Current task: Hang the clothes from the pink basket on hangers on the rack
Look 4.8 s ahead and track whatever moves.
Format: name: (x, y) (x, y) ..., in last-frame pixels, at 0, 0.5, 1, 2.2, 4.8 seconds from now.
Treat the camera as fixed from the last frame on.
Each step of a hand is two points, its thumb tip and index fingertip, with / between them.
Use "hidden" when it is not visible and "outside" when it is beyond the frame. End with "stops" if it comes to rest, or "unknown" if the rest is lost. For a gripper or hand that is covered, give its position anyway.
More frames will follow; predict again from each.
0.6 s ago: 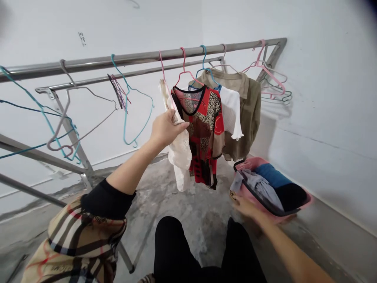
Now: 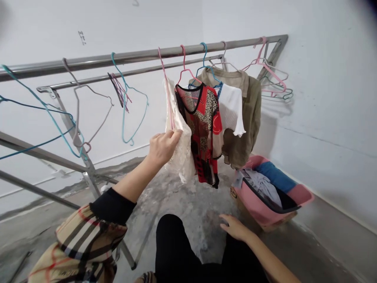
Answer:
cream lace top: (179, 141) (179, 138) (178, 137) (179, 140) (249, 163)
light pink hanger: (169, 102) (164, 99) (174, 97) (186, 93) (173, 104)
left hand: (174, 138)/(177, 135) (168, 130)/(166, 122) (173, 146)/(174, 143) (172, 113)/(166, 102) unknown
right hand: (222, 226)/(218, 217) (215, 207)/(214, 191) (217, 211)/(215, 196) (205, 76)/(199, 93) (228, 125)/(222, 119)

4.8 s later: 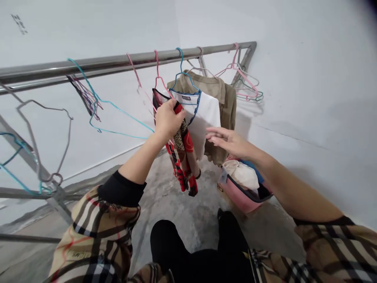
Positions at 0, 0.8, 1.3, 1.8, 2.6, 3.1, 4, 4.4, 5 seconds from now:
red leopard-print top: hidden (212, 199) (260, 152) (249, 189) stops
white top with blue trim: (201, 118) (201, 118) (195, 119) (197, 118) (193, 150) (232, 217) (243, 167) stops
khaki shirt: (218, 110) (218, 110) (218, 110) (218, 110) (218, 110) (218, 110) (205, 119) (201, 118) (190, 115)
blue hanger: (184, 83) (184, 83) (184, 83) (184, 83) (200, 67) (181, 90) stops

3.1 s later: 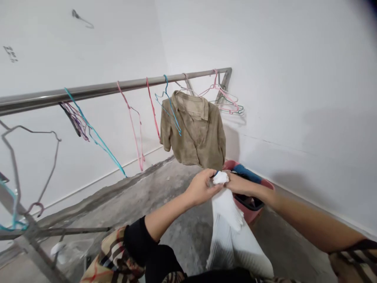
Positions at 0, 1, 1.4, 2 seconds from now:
white top with blue trim: (230, 228) (235, 175) stops
khaki shirt: (194, 130) (195, 134) (193, 133) (182, 130)
left hand: (220, 186)/(220, 180) (185, 228)/(184, 222) (180, 232)/(180, 228) (178, 238)/(178, 234)
right hand: (215, 186)/(214, 186) (207, 110)/(219, 99) (208, 108)/(209, 104) (206, 121)/(205, 118)

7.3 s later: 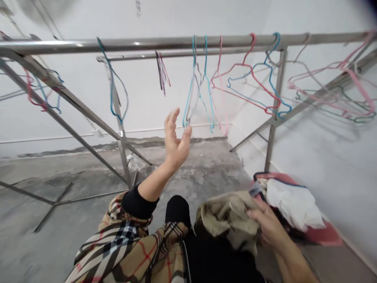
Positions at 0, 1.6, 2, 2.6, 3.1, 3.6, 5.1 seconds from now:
khaki shirt: (229, 220) (156, 228) (156, 228) (159, 220) (182, 215) (201, 221) (218, 219)
dark teal hanger with orange tip: (117, 90) (117, 90) (126, 92) (187, 150) (228, 223) (235, 230) (210, 183)
left hand: (191, 127)/(182, 111) (153, 200)/(145, 202) (145, 203)/(138, 206) (151, 192)/(149, 194) (174, 177)/(172, 178) (199, 197)/(198, 198) (195, 190)/(198, 183)
right hand: (244, 212)/(238, 211) (78, 89)/(98, 93) (104, 83)/(100, 81) (189, 171)/(191, 158) (225, 214)/(217, 211) (234, 228)/(223, 224) (261, 218)/(259, 211)

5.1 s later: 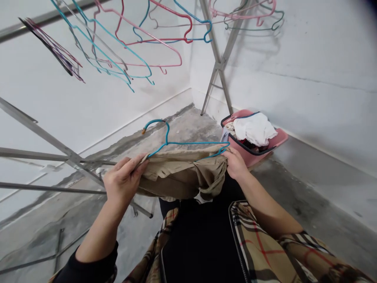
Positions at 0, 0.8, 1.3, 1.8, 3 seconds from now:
khaki shirt: (183, 173) (180, 171) (182, 167) (183, 162) (197, 161)
dark teal hanger with orange tip: (174, 149) (166, 152) (161, 148) (137, 146) (201, 127)
left hand: (146, 162)/(146, 155) (145, 165)/(144, 159) (141, 158)/(140, 154) (123, 160)/(120, 157) (126, 155)/(127, 153)
right hand: (220, 152)/(218, 148) (222, 156)/(214, 150) (212, 149)/(209, 143) (229, 128)/(220, 127) (235, 130)/(225, 126)

